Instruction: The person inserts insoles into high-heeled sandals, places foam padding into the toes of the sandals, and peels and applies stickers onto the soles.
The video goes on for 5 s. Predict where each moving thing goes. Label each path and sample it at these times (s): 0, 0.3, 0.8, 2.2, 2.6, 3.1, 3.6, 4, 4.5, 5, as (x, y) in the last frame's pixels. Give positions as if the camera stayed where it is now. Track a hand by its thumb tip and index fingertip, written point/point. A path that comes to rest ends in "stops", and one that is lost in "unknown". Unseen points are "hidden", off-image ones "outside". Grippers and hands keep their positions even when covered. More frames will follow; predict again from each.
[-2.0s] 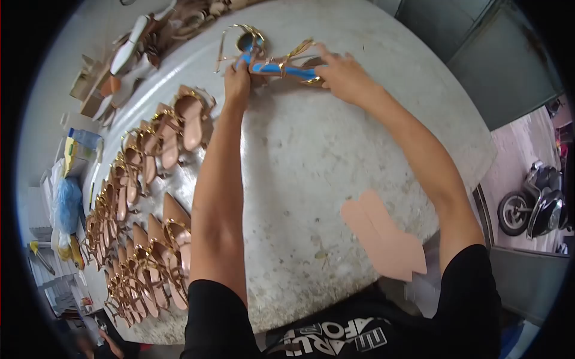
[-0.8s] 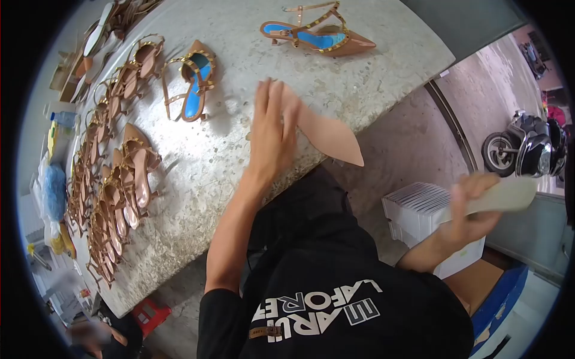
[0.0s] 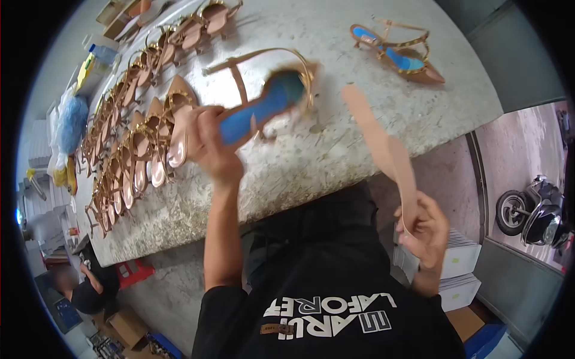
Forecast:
tan studded high-heeled sandal: (265, 106) (274, 182) (252, 175) (242, 177) (244, 177) (257, 178) (254, 182) (257, 176) (271, 145) (275, 144)
pink pointed insole: (404, 184) (357, 189) (300, 174) (270, 174) (269, 173) (261, 170) (251, 171) (270, 183) (272, 158) (264, 160)
left hand: (203, 116)/(220, 104) (232, 124)/(251, 132) (233, 177)/(240, 127) (186, 138)/(255, 139) (194, 136)/(255, 138) (244, 142)/(255, 144) (233, 134)/(253, 146) (251, 206)/(235, 208) (256, 154)/(266, 134) (256, 151)/(267, 128)
right hand: (406, 238)/(412, 187) (367, 230)/(365, 195) (321, 203)/(306, 173) (283, 206)/(268, 178) (283, 204)/(270, 177) (280, 215)/(263, 189) (242, 220)/(244, 169) (317, 261)/(334, 222) (286, 189)/(276, 156) (258, 190)/(271, 160)

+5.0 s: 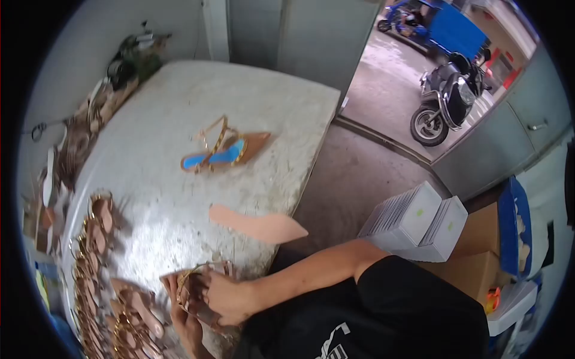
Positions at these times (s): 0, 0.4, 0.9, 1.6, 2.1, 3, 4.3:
tan studded high-heeled sandal: (196, 289) (195, 282) (198, 292) (211, 282) (216, 284) (212, 309) (214, 307)
pink pointed insole: (203, 301) hidden hidden (237, 295) (252, 298) (205, 327) (234, 319)
left hand: (192, 299)/(186, 281) (183, 299)/(180, 286) (158, 273)/(158, 267) (169, 267)/(172, 261) (173, 265)/(175, 256) (147, 293)/(159, 277) (169, 278)/(173, 274)
right hand: (217, 320)/(210, 296) (210, 309)/(203, 296) (202, 320)/(191, 306) (203, 310)/(200, 295) (211, 308)/(207, 294) (238, 355)/(219, 346) (211, 308)/(205, 303)

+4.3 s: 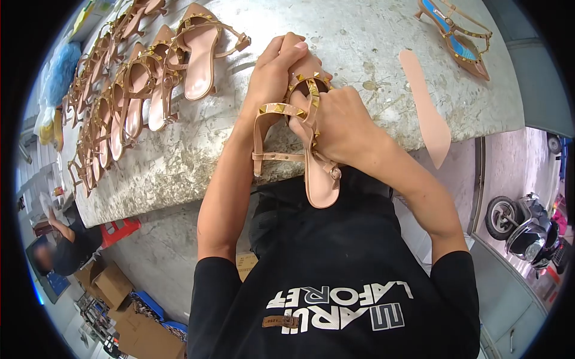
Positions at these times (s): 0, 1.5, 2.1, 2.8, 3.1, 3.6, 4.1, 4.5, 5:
tan studded high-heeled sandal: (313, 126) (326, 198) (336, 216) (344, 215) (344, 221) (348, 188) (333, 74) (341, 76) (332, 74)
pink pointed insole: (319, 162) (329, 228) (339, 247) (346, 247) (344, 245) (355, 223) (334, 73) (338, 65) (335, 70)
left hand: (304, 45)/(307, 48) (328, 143)/(319, 143) (331, 153)/(319, 155) (346, 144)/(330, 151) (343, 149)/(325, 156) (339, 88)/(339, 92) (326, 48)/(316, 23) (341, 44)/(316, 31) outside
right hand: (305, 123)/(306, 112) (311, 214)/(318, 205) (328, 225)/(321, 211) (352, 222)/(360, 213) (353, 237)/(354, 230) (438, 183)/(461, 138) (348, 131)/(338, 97) (331, 125)/(328, 103) (324, 121)/(326, 112)

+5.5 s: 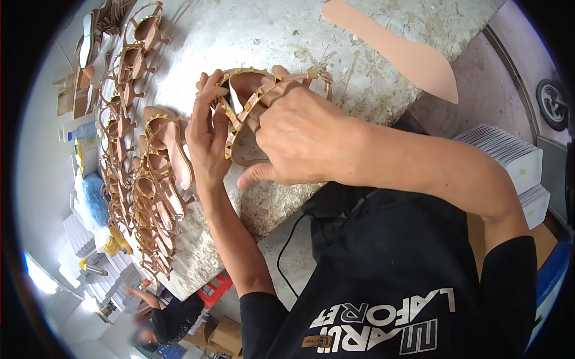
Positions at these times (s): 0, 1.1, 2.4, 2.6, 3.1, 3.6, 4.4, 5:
tan studded high-heeled sandal: (252, 103) (227, 115) (200, 94) (168, 102) (180, 110) stops
pink pointed insole: (252, 94) (302, 169) (207, 100) (172, 106) (187, 119) stops
pink pointed insole: (397, 49) (397, 49) (397, 49) (397, 49) (392, 47) (362, 87) (364, 119) (361, 117)
tan studded sandal with pink lining: (171, 144) (171, 144) (153, 149) (157, 144) (166, 149) stops
left hand: (221, 108)/(228, 84) (141, 71)/(160, 60) (188, 185)/(172, 169) (190, 180)/(174, 164) (287, 142)/(283, 118) (339, 96)/(379, 69) (335, 132)/(377, 89) (328, 121)/(354, 77)
right hand: (240, 173)/(273, 117) (216, 204)/(196, 118) (251, 125)/(222, 105) (198, 135)/(179, 118) (393, 39)/(393, 37) (435, 142)/(412, 138) (390, 186)/(379, 153) (389, 200)/(377, 154)

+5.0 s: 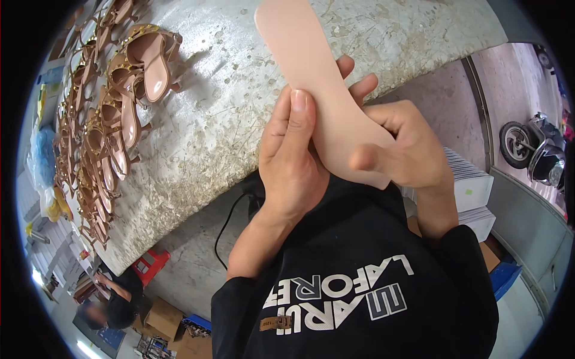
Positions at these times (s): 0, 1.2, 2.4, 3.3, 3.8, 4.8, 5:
tan studded high-heeled sandal: outside outside outside (272, 95) (267, 99) (278, 99) (275, 102)
pink pointed insole: (325, 94) (293, 60) (477, 94) (391, 104) (242, 86) (239, 81) (234, 83)
left hand: (296, 86)/(330, 57) (284, 29)/(279, 10) outside (164, 53)/(223, 39) (148, 67)/(227, 45) (181, 46)/(233, 46) (202, 51)/(232, 46)
right hand: (340, 172)/(333, 132) (415, 128)/(378, 67) (487, 110)/(466, 79) (423, 149)/(407, 104) (279, 113)/(263, 78) (288, 111)/(260, 76) (289, 119)/(245, 84)

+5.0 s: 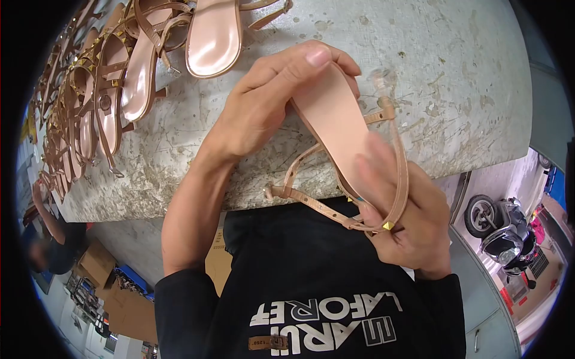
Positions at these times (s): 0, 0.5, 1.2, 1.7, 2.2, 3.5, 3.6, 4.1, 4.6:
tan studded high-heeled sandal: (343, 148) (359, 163) (359, 159) (415, 138) (403, 118) (408, 105) (408, 116) (403, 109) (394, 104)
pink pointed insole: (337, 126) (360, 159) (366, 169) (414, 141) (410, 117) (395, 143) (412, 115) (410, 112) (400, 110)
left hand: (327, 59)/(354, 71) (325, 54)/(350, 83) (345, 78)/(346, 84) (385, 195)/(372, 189) (417, 90)/(416, 66) (421, 175)/(432, 162) (417, 111)/(419, 60) (371, 92)/(403, 84) (368, 89)/(404, 76)
right hand: (373, 203)/(367, 156) (392, 321)/(434, 239) (328, 237)/(374, 185) (388, 216)/(410, 189) (369, 168)/(396, 127) (377, 185)/(393, 139) (377, 181)/(403, 134) (366, 201)/(404, 120) (345, 174)/(390, 102)

